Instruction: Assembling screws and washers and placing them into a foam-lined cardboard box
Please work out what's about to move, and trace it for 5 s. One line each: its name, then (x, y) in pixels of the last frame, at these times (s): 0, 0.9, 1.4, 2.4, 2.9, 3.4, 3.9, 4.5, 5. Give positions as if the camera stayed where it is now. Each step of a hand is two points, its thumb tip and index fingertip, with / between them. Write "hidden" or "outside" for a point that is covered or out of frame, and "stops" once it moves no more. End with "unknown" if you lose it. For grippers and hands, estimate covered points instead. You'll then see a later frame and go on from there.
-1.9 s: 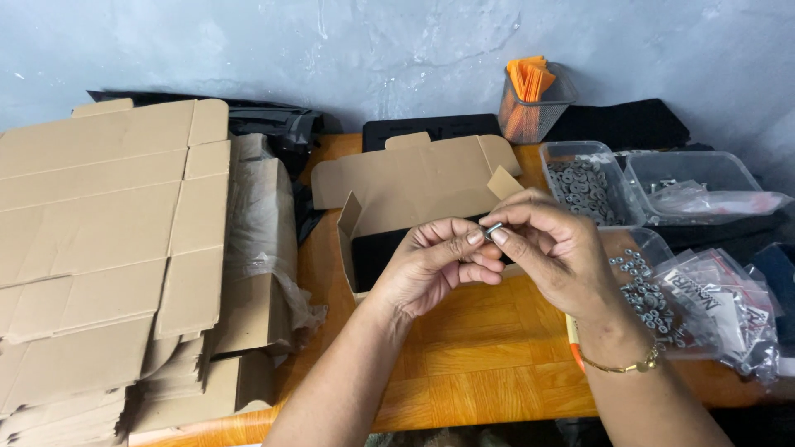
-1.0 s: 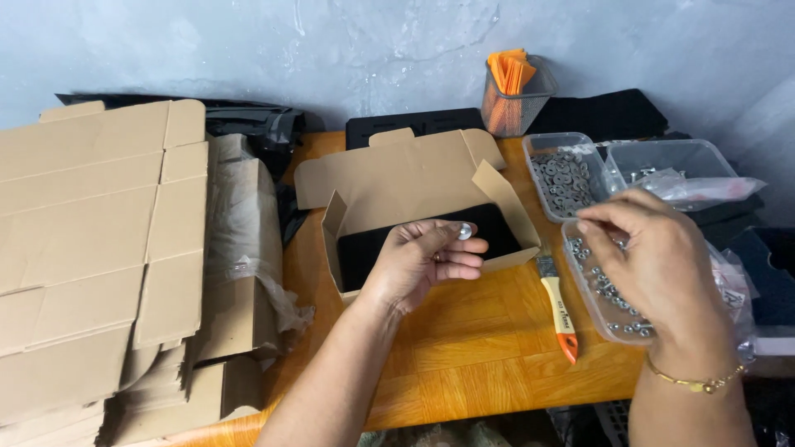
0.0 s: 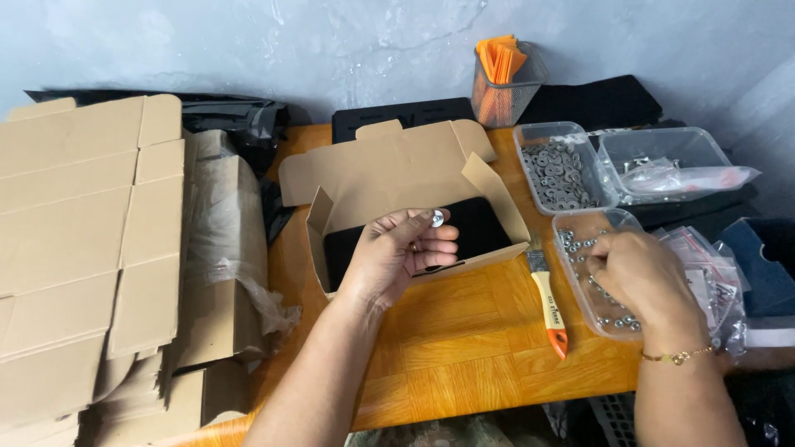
right hand: (593, 262)/(590, 268) (593, 235)/(593, 223) (429, 215)/(422, 202) (437, 222)/(426, 218) (432, 228)/(431, 220) (435, 228)/(427, 222) (432, 230)/(435, 221) (440, 231)/(429, 222) (430, 229)/(436, 223)

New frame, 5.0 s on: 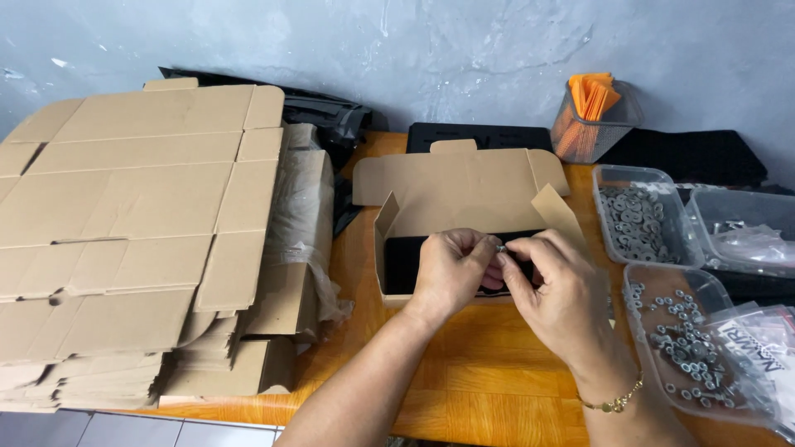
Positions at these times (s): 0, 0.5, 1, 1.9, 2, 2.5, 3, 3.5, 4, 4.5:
silver screw with washer: (501, 247) (498, 248) (497, 247) (499, 250) (499, 250) (515, 244) (525, 249) stops
small silver nut: (502, 248) (501, 249) (498, 248) (501, 251) (504, 250) (520, 244) (530, 249) stops
left hand: (495, 242)/(506, 253) (495, 240)/(507, 251) (494, 242)/(504, 255) (496, 242)/(506, 255) (497, 244)/(508, 255) (501, 234)/(518, 248) (514, 242)/(523, 257) (515, 248)/(522, 253) stops
right hand: (501, 253)/(508, 248) (501, 263)/(505, 252) (502, 257)/(508, 242) (504, 259)/(507, 239) (505, 261)/(504, 249) (525, 245)/(522, 238) (536, 254)/(532, 239) (529, 252)/(533, 233) (525, 251)/(529, 243) (524, 256)/(531, 244)

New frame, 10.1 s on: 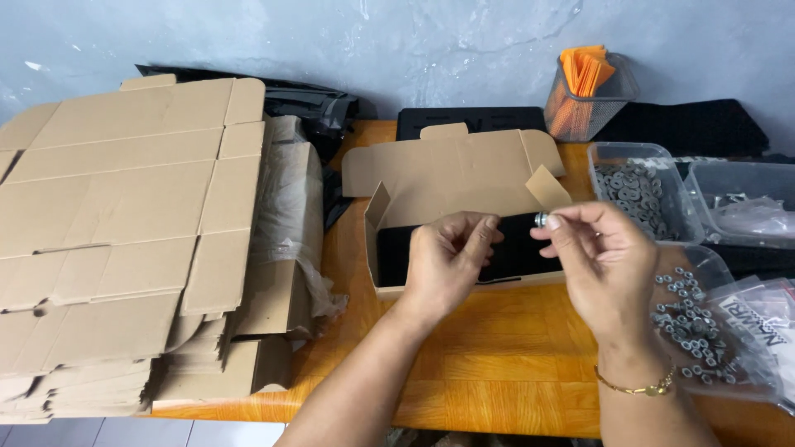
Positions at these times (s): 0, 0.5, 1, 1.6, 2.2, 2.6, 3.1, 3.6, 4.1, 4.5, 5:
silver screw with washer: (542, 220) (522, 221) hidden hidden hidden (501, 253) (504, 247) (507, 241) (493, 248) stops
left hand: (494, 219)/(501, 235) (484, 257)/(482, 250) (481, 262)/(488, 239) (496, 263)/(487, 251) (478, 262)/(475, 248) (474, 240)/(469, 222) (474, 233)/(479, 229) (455, 241)/(467, 235) (455, 243)/(458, 232) (459, 245)/(466, 239) (465, 245)/(454, 236)
right hand: (547, 223)/(550, 217) (517, 230)/(524, 221) (500, 250)/(501, 240) (500, 253)/(493, 243) (491, 257)/(487, 250) (500, 257)/(497, 245) (504, 245)/(499, 236) (507, 247)/(503, 234) (500, 253)/(496, 250) (492, 247)/(498, 242) (511, 231)/(506, 227)

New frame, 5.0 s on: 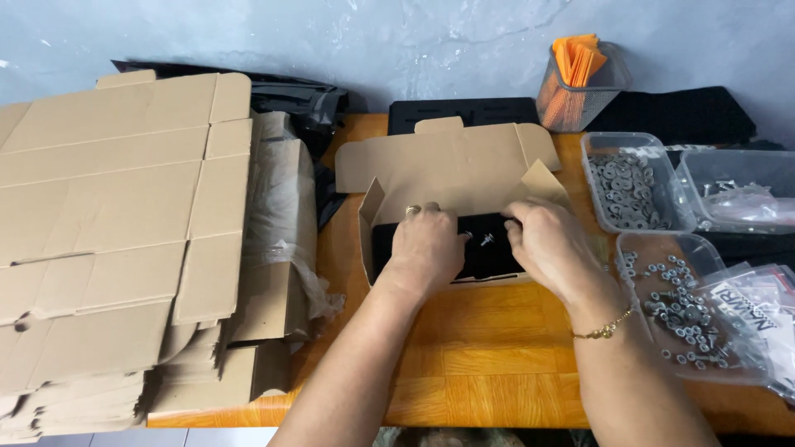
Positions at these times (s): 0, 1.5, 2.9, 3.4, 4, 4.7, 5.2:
pile of printed clear plastic bags: (754, 320) (754, 320) (738, 308) (751, 309) (733, 317) (772, 326) (772, 326)
left hand: (460, 240)/(448, 230) (476, 194)/(466, 207) (490, 215)/(478, 224) (492, 220)/(479, 231) (491, 226)/(479, 231) (492, 236)/(485, 233) (490, 239)/(484, 232)
right hand: (506, 224)/(501, 220) (618, 253)/(613, 229) (694, 250)/(711, 262) (747, 245)/(764, 253) (691, 253)/(712, 241) (611, 284)/(613, 283) (608, 280)/(612, 275)

